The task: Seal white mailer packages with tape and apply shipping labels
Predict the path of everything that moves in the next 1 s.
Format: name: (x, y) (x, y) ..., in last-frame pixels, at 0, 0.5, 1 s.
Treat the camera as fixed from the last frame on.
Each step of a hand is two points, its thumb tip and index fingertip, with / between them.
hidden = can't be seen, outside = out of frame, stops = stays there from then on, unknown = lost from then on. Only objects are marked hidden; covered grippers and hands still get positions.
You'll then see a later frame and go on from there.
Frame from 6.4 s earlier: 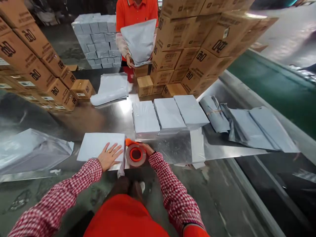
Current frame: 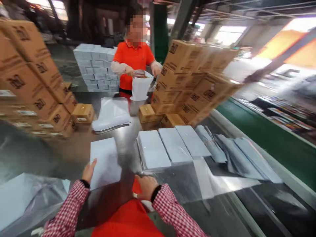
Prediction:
orange tape dispenser: (139, 190) (115, 196) (73, 208)
white mailer package: (27, 201) (4, 222) (48, 187)

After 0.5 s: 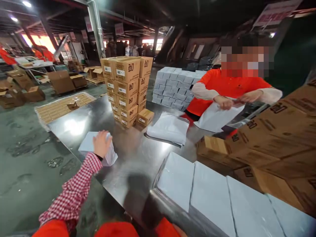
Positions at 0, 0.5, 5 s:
orange tape dispenser: (150, 193) (129, 169) (87, 197)
white mailer package: (98, 149) (113, 148) (113, 156)
left hand: (114, 140)/(110, 135) (112, 133)/(109, 127) (110, 179)/(118, 166)

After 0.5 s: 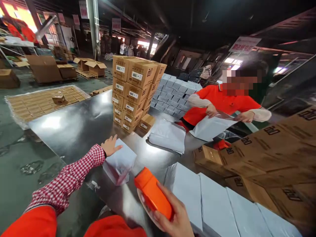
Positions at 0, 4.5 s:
orange tape dispenser: (153, 196) (91, 229)
white mailer package: (120, 161) (117, 168)
left hand: (121, 145)/(116, 136) (116, 198)/(124, 181)
right hand: (153, 208)/(152, 183) (91, 236)/(93, 224)

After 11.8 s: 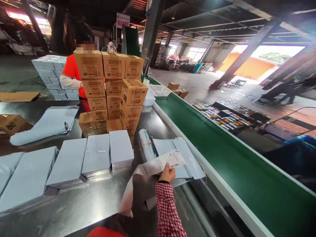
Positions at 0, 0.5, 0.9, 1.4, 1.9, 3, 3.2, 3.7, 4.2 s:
strip of shipping labels on backing paper: (141, 174) outside outside (42, 236) (69, 198) outside outside outside outside
printed shipping label: (171, 159) outside outside (46, 214) hidden (121, 143) stops
right hand: (164, 162)/(161, 163) outside/(65, 236) outside/(30, 235) (74, 195)/(70, 199) unknown

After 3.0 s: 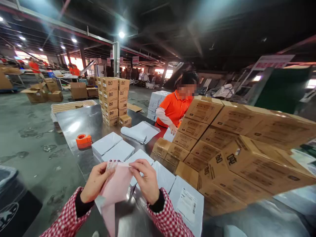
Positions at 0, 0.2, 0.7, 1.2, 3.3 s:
strip of shipping labels on backing paper: (114, 192) (106, 191) (86, 191) (107, 189) hidden
printed shipping label: (113, 165) (106, 164) (100, 158) (107, 160) (156, 180)
left hand: (114, 169)/(117, 166) (103, 160)/(106, 157) (94, 143)/(97, 141) (108, 157)/(106, 151) unknown
right hand: (130, 167)/(126, 165) (127, 174)/(122, 173) (107, 178)/(112, 157) (116, 176)/(110, 172) (155, 176)/(168, 171)

